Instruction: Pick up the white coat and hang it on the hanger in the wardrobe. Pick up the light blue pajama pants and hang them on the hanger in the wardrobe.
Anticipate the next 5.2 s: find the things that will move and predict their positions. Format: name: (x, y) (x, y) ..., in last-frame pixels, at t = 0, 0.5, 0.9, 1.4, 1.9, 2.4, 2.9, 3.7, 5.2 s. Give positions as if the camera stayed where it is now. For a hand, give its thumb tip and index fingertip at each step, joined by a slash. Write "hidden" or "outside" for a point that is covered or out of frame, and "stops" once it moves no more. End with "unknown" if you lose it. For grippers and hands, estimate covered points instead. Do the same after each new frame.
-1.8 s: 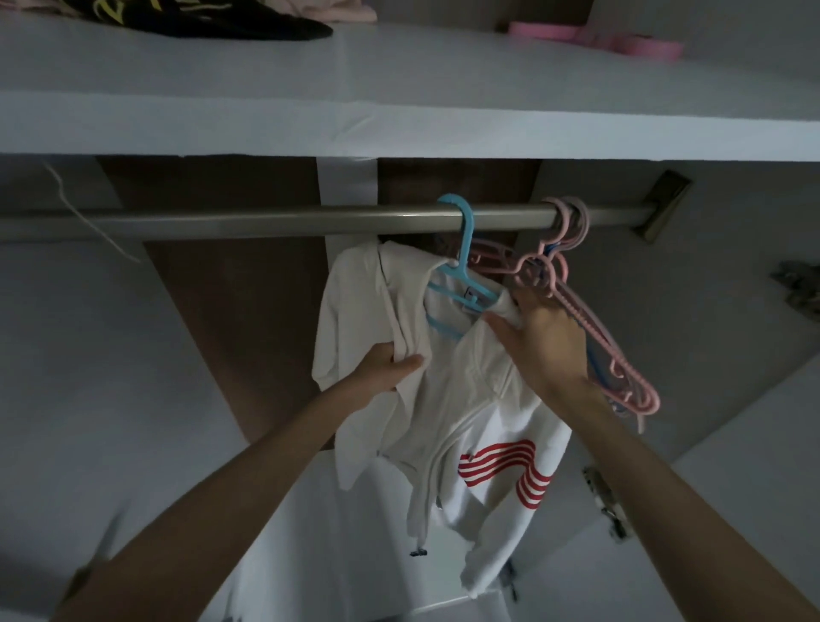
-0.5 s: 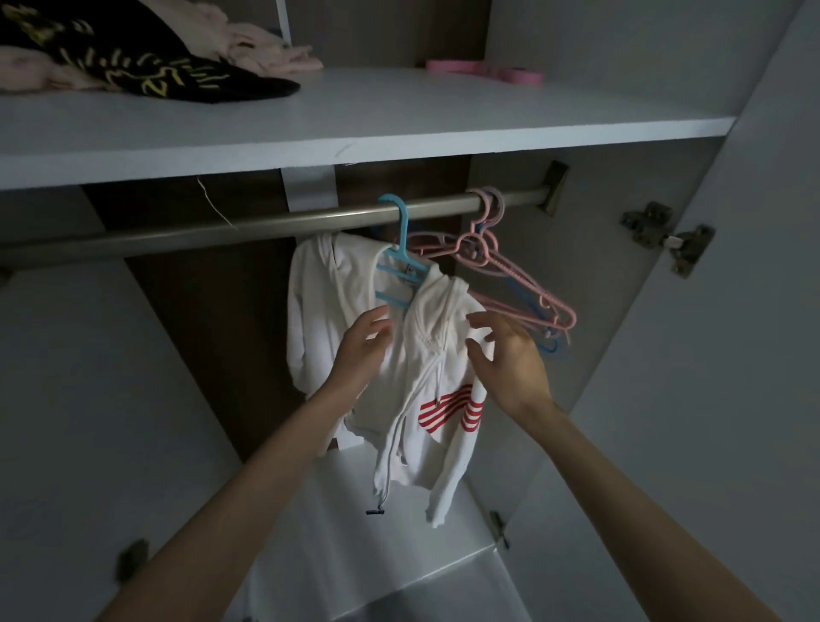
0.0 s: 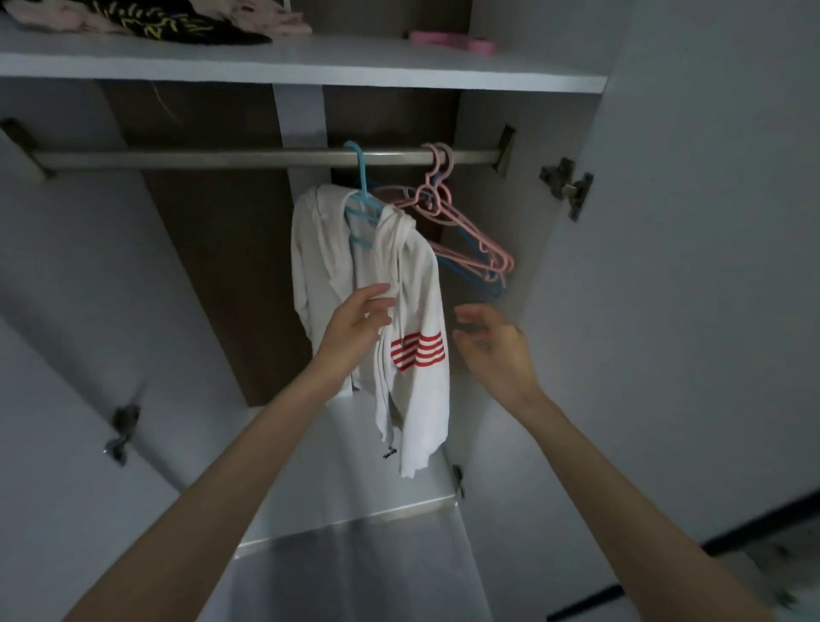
left hand: (390, 307)/(392, 285) (513, 460)/(523, 436) outside outside outside outside outside outside outside
right hand: (457, 330)/(455, 309) (602, 506)/(590, 475) outside outside outside outside outside outside outside

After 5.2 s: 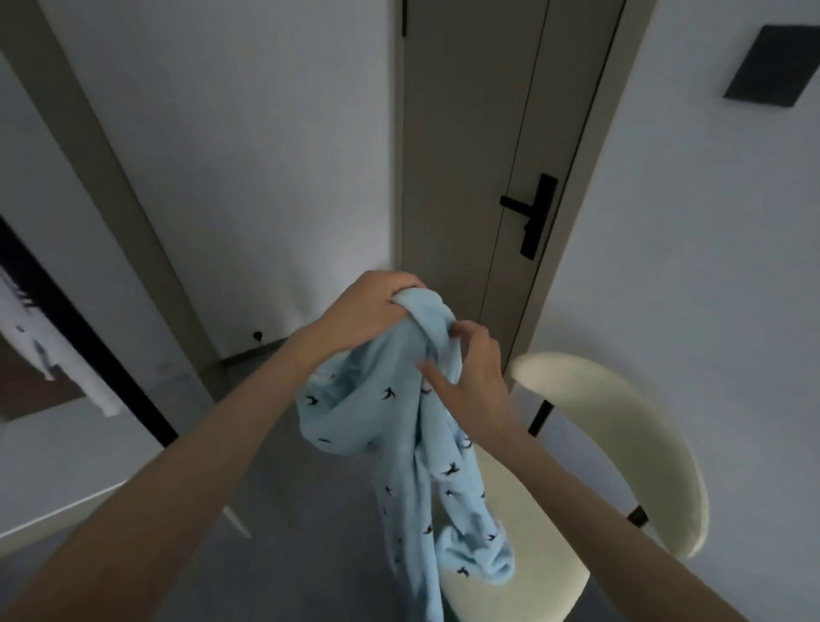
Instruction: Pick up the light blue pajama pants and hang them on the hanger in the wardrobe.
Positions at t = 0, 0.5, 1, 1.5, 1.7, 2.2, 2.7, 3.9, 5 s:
light blue pajama pants: (404, 417) (388, 391) (329, 408) (287, 403) (291, 385) (264, 447) (140, 518) outside outside
left hand: (412, 301)/(430, 298) (358, 332)/(351, 309) (315, 280)/(306, 285) (267, 293)/(261, 286) (265, 344)/(265, 342) (193, 332)/(191, 345) (62, 360)/(35, 399) outside outside
right hand: (424, 357)/(451, 321) (410, 240)/(394, 251) (355, 322)/(358, 284) (309, 249)/(304, 267) (298, 213)/(289, 228) (320, 312)/(330, 279) (190, 373)/(223, 384) outside outside

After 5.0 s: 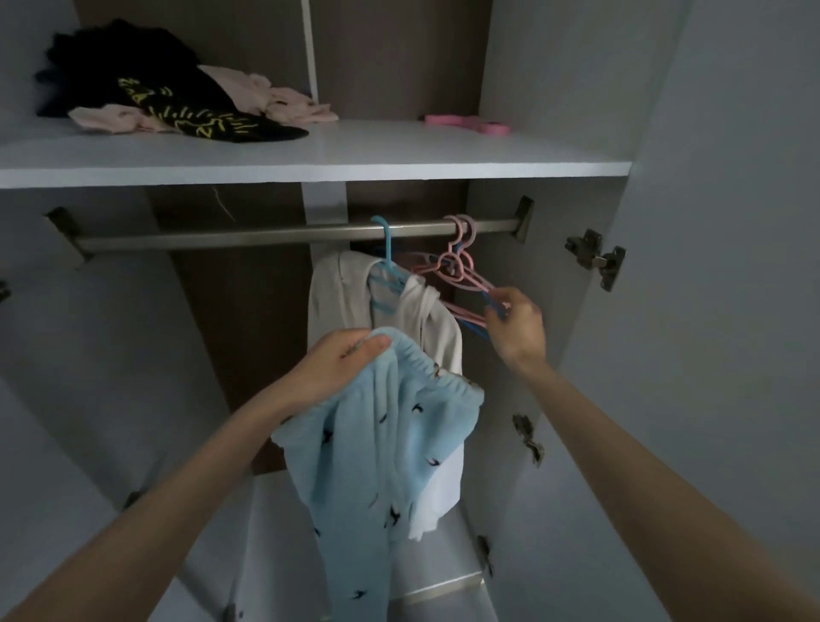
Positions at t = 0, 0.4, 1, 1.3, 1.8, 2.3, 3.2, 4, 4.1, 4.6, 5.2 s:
light blue pajama pants: (372, 442) (382, 403) (381, 392) (370, 397) (357, 433) (371, 517) outside outside outside outside outside
pink plastic hanger: (454, 276) (454, 276) (450, 277) (453, 272) (489, 314) (521, 380) (485, 494) (513, 489) (508, 509) (538, 530) (526, 494)
left hand: (389, 335)/(374, 365) (399, 314)/(378, 337) (394, 315)/(366, 334) (378, 316)/(352, 335) (363, 335)/(349, 357) (390, 393)/(369, 422) outside (322, 564)/(290, 613) (330, 524)/(308, 572) (298, 463)/(291, 520) (285, 475)/(253, 544)
right hand: (491, 309)/(491, 296) (478, 305)/(488, 283) (446, 296)/(454, 292) (461, 276)/(463, 271) (494, 315)/(499, 328) (540, 407)/(546, 424) outside/(500, 590) outside/(539, 599) outside/(521, 612) (589, 546)/outside (582, 503)/(625, 603)

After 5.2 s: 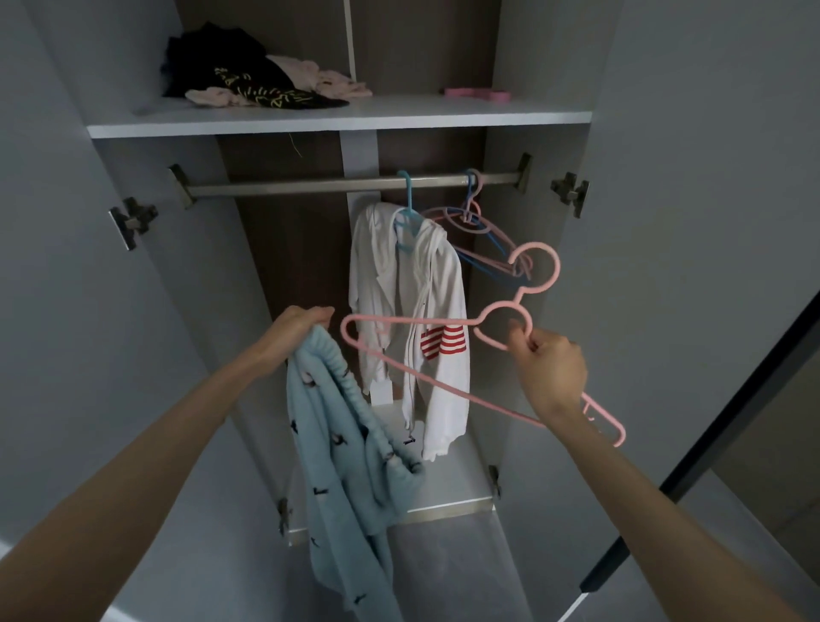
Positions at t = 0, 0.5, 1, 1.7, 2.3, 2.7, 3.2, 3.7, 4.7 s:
light blue pajama pants: (346, 462) (341, 460) (319, 476) (317, 450) (316, 457) (335, 463) (354, 453) (382, 462) (400, 457)
pink plastic hanger: (495, 344) (443, 357) (421, 378) (394, 310) (330, 275) (332, 355) (374, 349) (386, 347) (384, 337)
left hand: (335, 308)/(317, 333) (357, 301)/(326, 334) (389, 308)/(371, 351) (346, 298)/(326, 304) (276, 270)/(268, 306) (298, 348)/(268, 365) (329, 341)/(304, 365) (339, 347)/(324, 356) (332, 336)/(321, 349)
right hand: (518, 323)/(533, 365) (451, 337)/(477, 370) (432, 357)/(442, 397) (446, 333)/(450, 344) (396, 490)/(415, 481) (467, 423)/(483, 398) (455, 374)/(442, 341) (437, 363)/(433, 350) (478, 382)/(485, 368)

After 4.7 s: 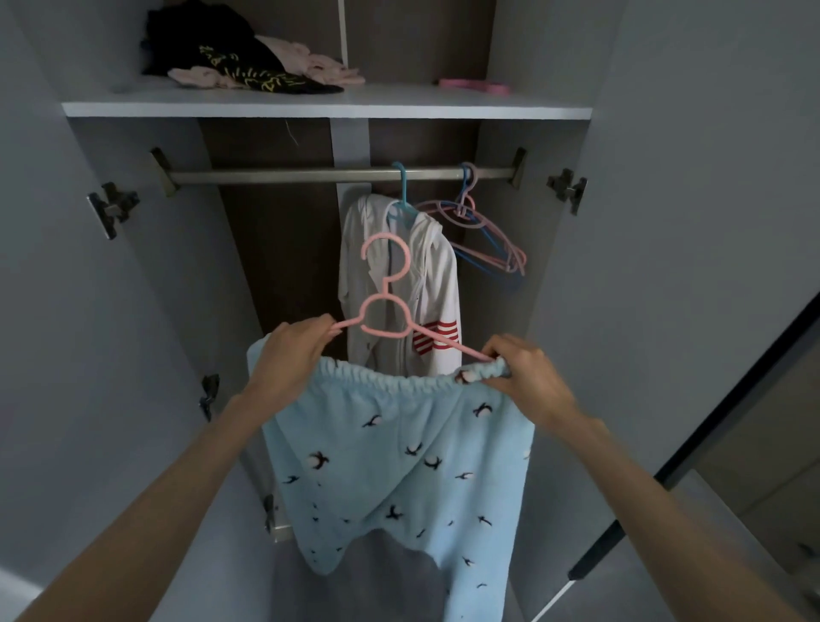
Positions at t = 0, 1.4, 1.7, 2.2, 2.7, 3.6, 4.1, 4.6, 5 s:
light blue pajama pants: (404, 455) (430, 457) (427, 445) (426, 429) (411, 404) (358, 345) (358, 345) (364, 356) (366, 362)
pink plastic hanger: (386, 333) (412, 333) (415, 329) (422, 301) (390, 266) (342, 202) (348, 209) (351, 220) (354, 221)
left hand: (332, 332)/(321, 346) (318, 324)/(316, 316) (326, 293)/(328, 292) (373, 313)/(375, 284) (365, 292)/(366, 276) (330, 232)/(336, 230) (339, 241)/(345, 236) (340, 247)/(343, 241) (324, 244)/(327, 235)
right hand: (481, 379)/(488, 365) (454, 344)/(489, 368) (458, 345)/(496, 370) (457, 308)/(475, 349) (412, 277)/(408, 297) (341, 203)/(334, 213) (345, 211)/(338, 219) (350, 231)/(340, 234) (355, 236)/(358, 232)

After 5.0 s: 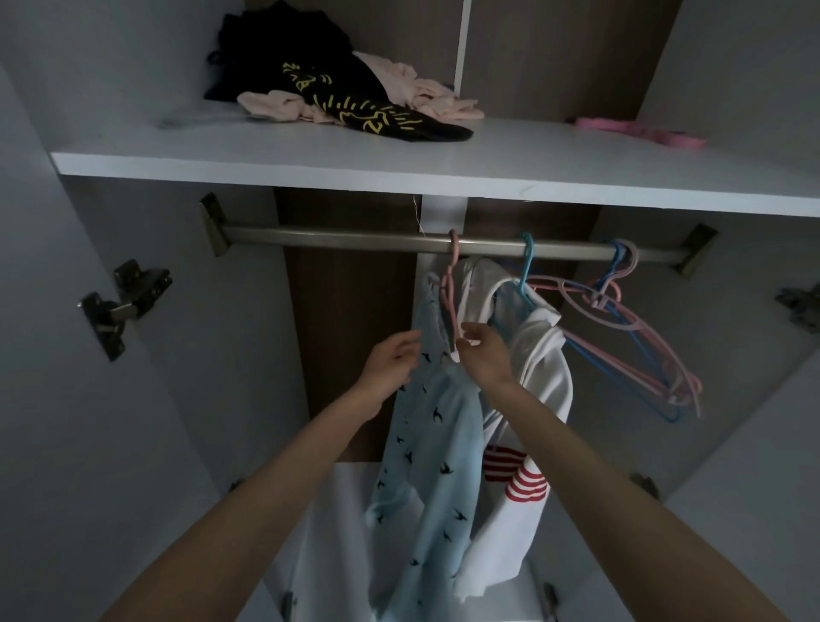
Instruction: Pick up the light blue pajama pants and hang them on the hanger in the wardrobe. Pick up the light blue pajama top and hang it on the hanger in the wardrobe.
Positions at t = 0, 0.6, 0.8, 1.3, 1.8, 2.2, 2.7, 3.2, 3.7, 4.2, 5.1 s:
left hand: (418, 349)/(420, 330) (386, 372)/(388, 341) (376, 439)/(378, 400) unknown
right hand: (460, 337)/(461, 326) (466, 381)/(455, 361) (473, 450)/(456, 426) outside unknown

